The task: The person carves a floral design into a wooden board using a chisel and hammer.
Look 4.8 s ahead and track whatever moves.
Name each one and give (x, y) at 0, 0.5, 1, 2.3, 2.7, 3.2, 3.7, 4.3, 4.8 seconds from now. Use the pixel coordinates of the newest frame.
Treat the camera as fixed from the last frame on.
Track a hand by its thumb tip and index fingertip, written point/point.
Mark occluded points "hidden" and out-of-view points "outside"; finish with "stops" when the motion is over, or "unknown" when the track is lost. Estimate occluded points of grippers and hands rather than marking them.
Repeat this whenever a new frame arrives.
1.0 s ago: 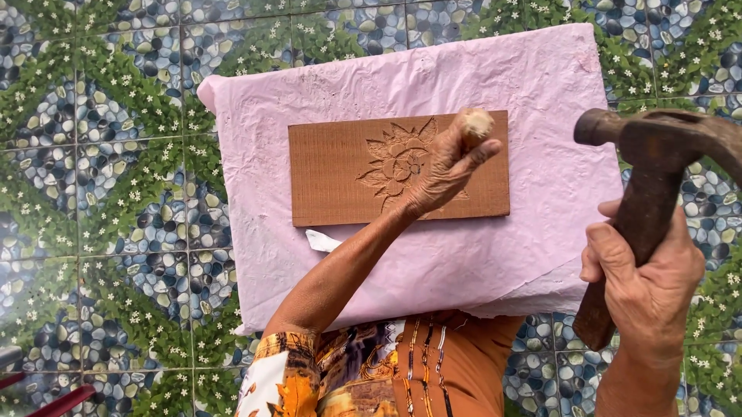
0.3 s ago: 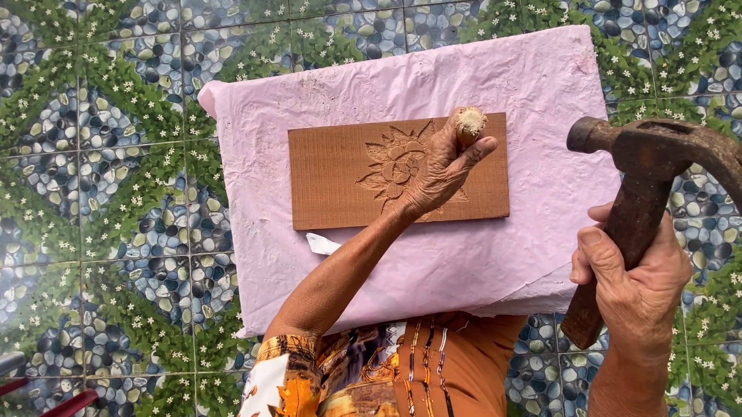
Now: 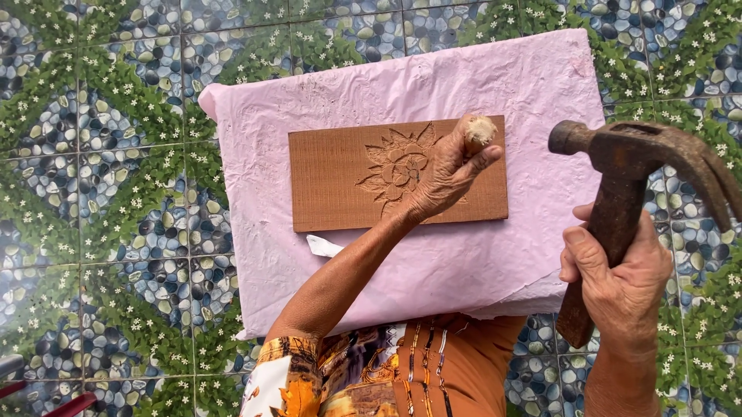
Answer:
claw hammer with dark wooden handle: (618, 206) (608, 193) (623, 185) (674, 194) (688, 202) (654, 200) (612, 179) (560, 238) (556, 242)
wood-handled chisel: (467, 144) (474, 150) (473, 151) (444, 127) (447, 126) (468, 134) (475, 153) (406, 189) (412, 194)
left hand: (498, 149)/(484, 147) (506, 159)/(498, 144) (503, 160)/(493, 154) (474, 132)/(469, 129) (478, 132)/(467, 134) (495, 144)/(475, 143) (504, 163)/(495, 141) (429, 201)/(445, 166) (442, 201)/(450, 176)
right hand: (571, 225)/(582, 216) (563, 223)/(573, 203) (586, 207)/(600, 192) (619, 214)/(632, 206) (631, 222)/(639, 216) (599, 217)/(611, 207) (576, 198)/(588, 189) (542, 255)/(565, 243) (538, 258)/(553, 249)

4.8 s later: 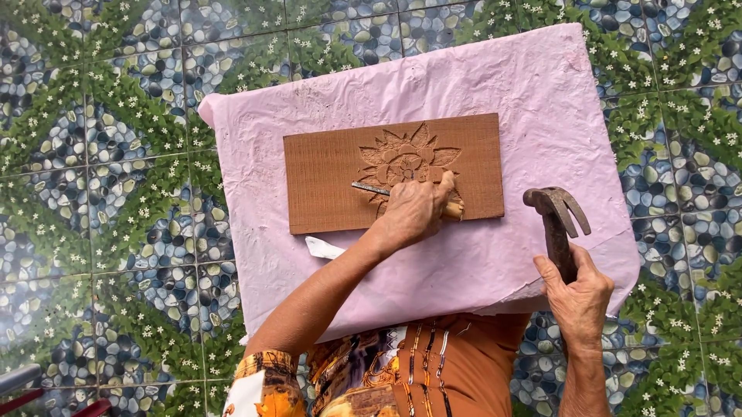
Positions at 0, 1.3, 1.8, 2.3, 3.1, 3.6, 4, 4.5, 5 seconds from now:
claw hammer with dark wooden handle: (558, 241) (494, 257) (495, 250) (500, 239) (499, 239) (484, 228) stops
wood-handled chisel: (410, 197) (362, 153) (404, 194) (306, 182) (304, 179) (355, 130) (375, 121) (395, 124) (368, 123)
left hand: (440, 204)/(448, 178) (408, 157)/(396, 125) (428, 203)/(440, 196) (332, 186)/(333, 175) (324, 181)/(325, 165) (378, 134)/(389, 117) (392, 123)/(403, 112) (401, 102)/(403, 91) (343, 97)/(345, 86)
right hand: (540, 258)/(555, 248) (480, 260)/(495, 242) (482, 256)/(498, 237) (483, 243)/(506, 226) (479, 240)/(499, 225) (471, 223)/(463, 217) stops

